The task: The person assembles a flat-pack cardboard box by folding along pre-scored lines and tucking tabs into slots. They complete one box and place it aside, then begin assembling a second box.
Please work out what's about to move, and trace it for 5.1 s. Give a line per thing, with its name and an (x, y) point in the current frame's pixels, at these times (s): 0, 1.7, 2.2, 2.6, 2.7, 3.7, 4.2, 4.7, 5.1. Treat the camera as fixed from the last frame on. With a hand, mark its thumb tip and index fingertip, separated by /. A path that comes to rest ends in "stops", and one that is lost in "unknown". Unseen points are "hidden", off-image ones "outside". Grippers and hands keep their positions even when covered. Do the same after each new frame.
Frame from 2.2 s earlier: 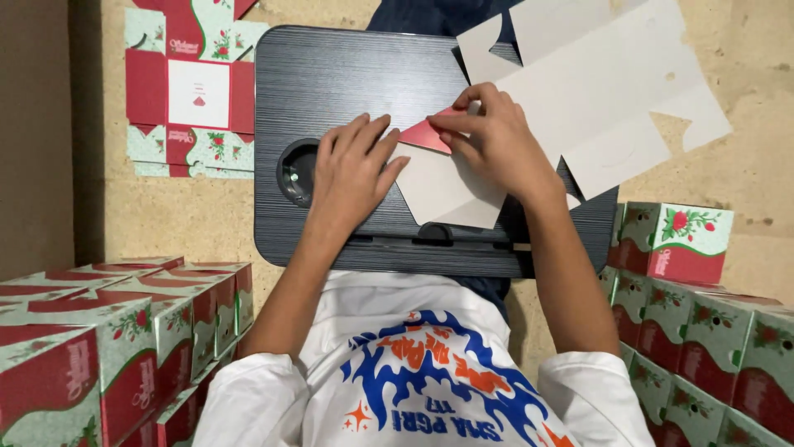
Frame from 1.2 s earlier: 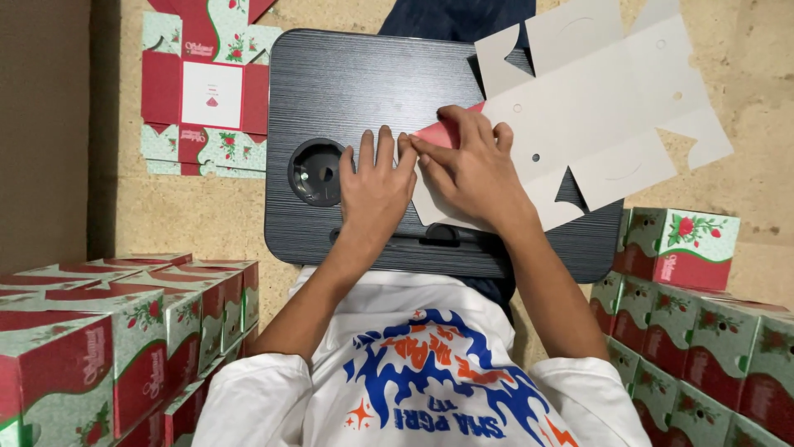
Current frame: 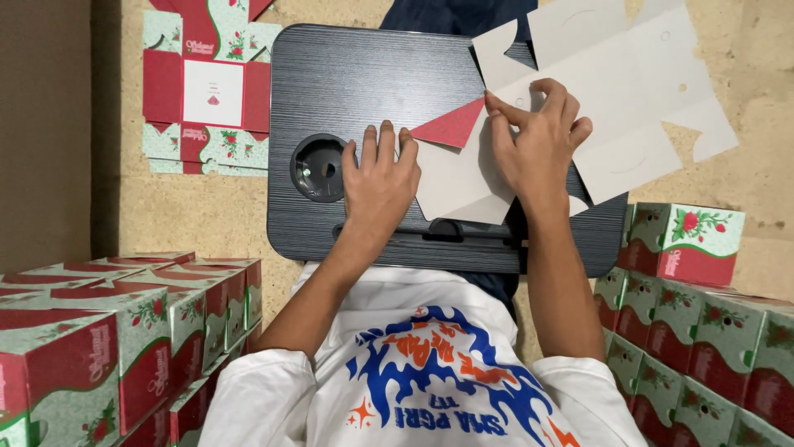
red and green floral cardboard box: (568, 114) (564, 97) stops
black lap desk: (447, 151) (456, 123) (467, 121) (470, 117) (469, 119) (448, 141) (443, 143) stops
left hand: (403, 148)/(403, 136) (249, 127)/(215, 124) (242, 126)/(227, 150) (243, 119)/(211, 141) (246, 122)/(210, 152) (253, 145)/(211, 125) (245, 145)/(197, 114) (243, 152)/(199, 129) (245, 144)/(204, 125)

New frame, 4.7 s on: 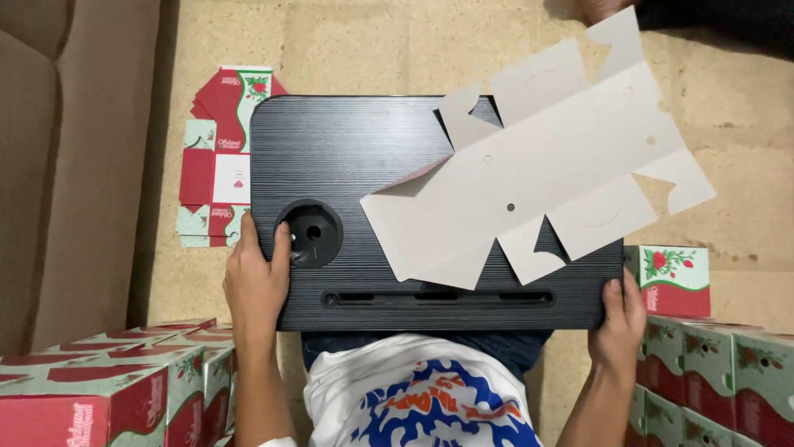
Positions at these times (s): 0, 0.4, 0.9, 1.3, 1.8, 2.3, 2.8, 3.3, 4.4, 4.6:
red and green floral cardboard box: (540, 165) (540, 165) (540, 165) (540, 165) (540, 165) (540, 165) (540, 165) (540, 165) (459, 104) (426, 112)
black lap desk: (437, 214) (436, 210) (433, 212) (428, 202) (447, 215) (441, 225) (459, 105) (430, 116) (426, 125) (426, 125)
left hand: (282, 228)/(245, 213) (282, 222)/(249, 209) (281, 220)/(248, 209) (278, 211)/(248, 204) (286, 221)/(252, 206) (291, 219)/(265, 204) (304, 93)/(268, 86) (308, 127)/(286, 126) (428, 155)/(404, 128) (433, 160)/(398, 150)
right hand: (614, 281)/(609, 258) (616, 283)/(614, 263) (602, 284)/(595, 262) (606, 275)/(598, 252) (618, 279)/(620, 256) (602, 263)/(600, 237) (623, 130)/(626, 162) (558, 158)/(565, 169) (564, 165)/(571, 157) (460, 213)/(462, 197)

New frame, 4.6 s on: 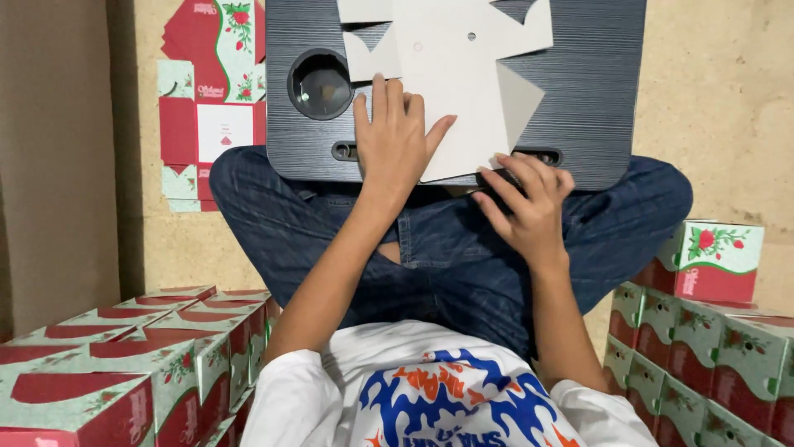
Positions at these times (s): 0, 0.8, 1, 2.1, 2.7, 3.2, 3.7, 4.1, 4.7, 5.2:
red and green floral cardboard box: (449, 50) (391, 115) (389, 118) (388, 115) (409, 119) (430, 122) (416, 101) (411, 88) (414, 90) (418, 94)
left hand: (455, 116)/(411, 101) (529, 97)/(508, 97) (535, 79)/(539, 37) (532, 76)/(532, 33) unknown
right hand: (486, 186)/(491, 167) (561, 82)/(550, 62) (544, 76)/(534, 62) (549, 92)/(579, 68) (573, 182)/(595, 186) (578, 223)/(578, 209) (560, 178)/(549, 172) (546, 145)/(547, 137) (516, 134)/(514, 123) (495, 149)/(490, 135)

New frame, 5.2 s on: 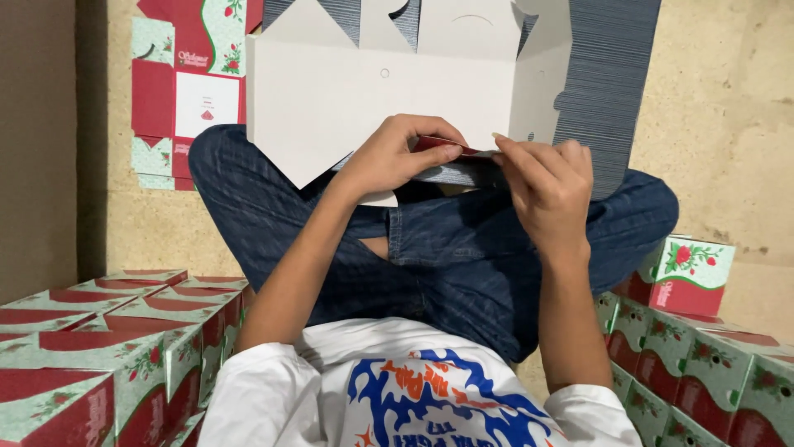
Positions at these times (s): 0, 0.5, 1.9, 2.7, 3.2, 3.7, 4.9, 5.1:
red and green floral cardboard box: (422, 84) (427, 90) (439, 211) (480, 197) (473, 189) (457, 158) (552, 118) (563, 117)
left hand: (462, 155)/(470, 147) (469, 171)/(475, 156) (450, 268)/(454, 243) (501, 257)/(505, 204) (502, 254)/(503, 212) (460, 235)/(454, 208) (452, 153)/(446, 150) (475, 162)/(463, 158)
right hand: (500, 151)/(498, 136) (473, 174)/(503, 177) (569, 301)/(566, 327) (523, 254)/(525, 253) (514, 250)/(534, 185) (456, 263)/(460, 237) (581, 181)/(606, 159) (557, 153)/(592, 135)

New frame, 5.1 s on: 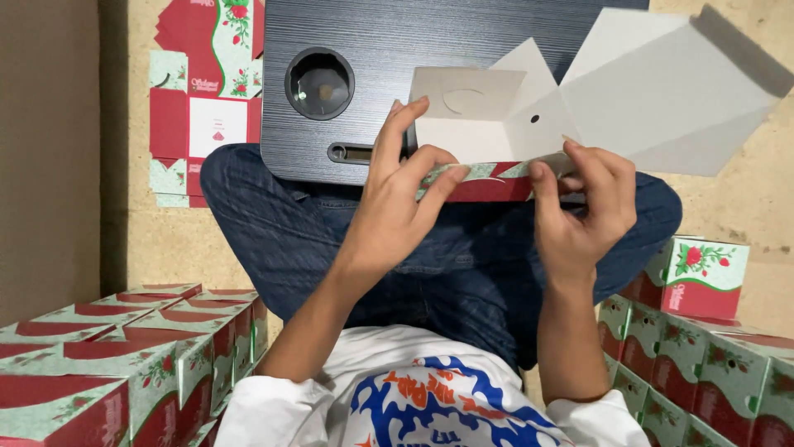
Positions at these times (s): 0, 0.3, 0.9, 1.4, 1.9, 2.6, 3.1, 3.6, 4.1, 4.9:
red and green floral cardboard box: (546, 124) (528, 115) (554, 121) (543, 165) (542, 198) (505, 185) (495, 192) (495, 175) (528, 106) (475, 106)
left hand: (462, 171)/(452, 167) (467, 180)/(458, 176) (472, 192)/(473, 197) (496, 234)/(491, 199) (489, 201)/(514, 194) (479, 240)/(473, 216) (472, 237)/(475, 208) (497, 258)/(481, 211) (490, 189)/(509, 193) (398, 122)/(402, 119)
right hand: (545, 159)/(576, 140) (513, 172)/(530, 150) (563, 198)/(580, 152) (480, 216)/(474, 209) (493, 244)/(493, 249) (550, 283)/(544, 281) (516, 259)/(526, 274) (517, 239)/(535, 234) (400, 287)/(406, 289) (534, 177)/(546, 167)

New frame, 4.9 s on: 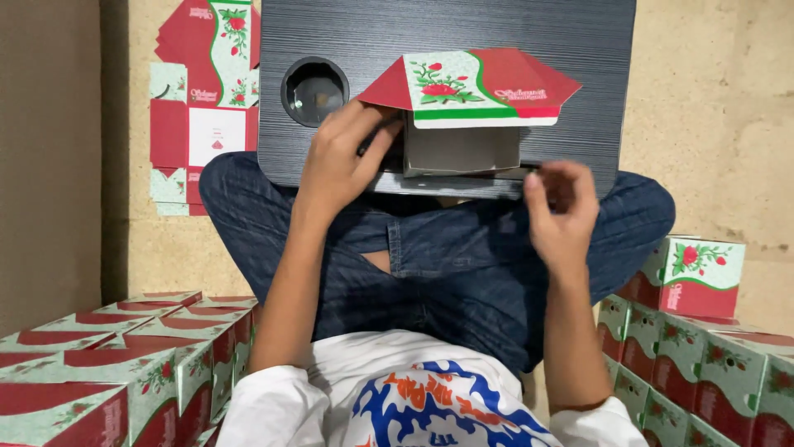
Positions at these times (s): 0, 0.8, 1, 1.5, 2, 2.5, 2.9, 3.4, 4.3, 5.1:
red and green floral cardboard box: (465, 109) (454, 105) (453, 106) (456, 103) (458, 102) (460, 103) (458, 102) (459, 103) (455, 102) (452, 100)
left hand: (390, 126)/(394, 123) (381, 85)/(383, 71) (393, 100)/(384, 61) (395, 115)/(398, 74) (400, 116)/(402, 75) (395, 115)/(402, 77) (396, 119)/(402, 80) (393, 119)/(402, 83) (386, 119)/(401, 85) (368, 135)/(400, 87)
right hand: (526, 178)/(538, 167) (522, 114)/(528, 107) (517, 115)/(516, 107) (512, 115)/(525, 73) (520, 110)/(528, 72) (523, 107)/(529, 69) (520, 112)/(526, 73) (518, 110)/(523, 74) (523, 110)/(523, 76) (526, 118)/(518, 82)

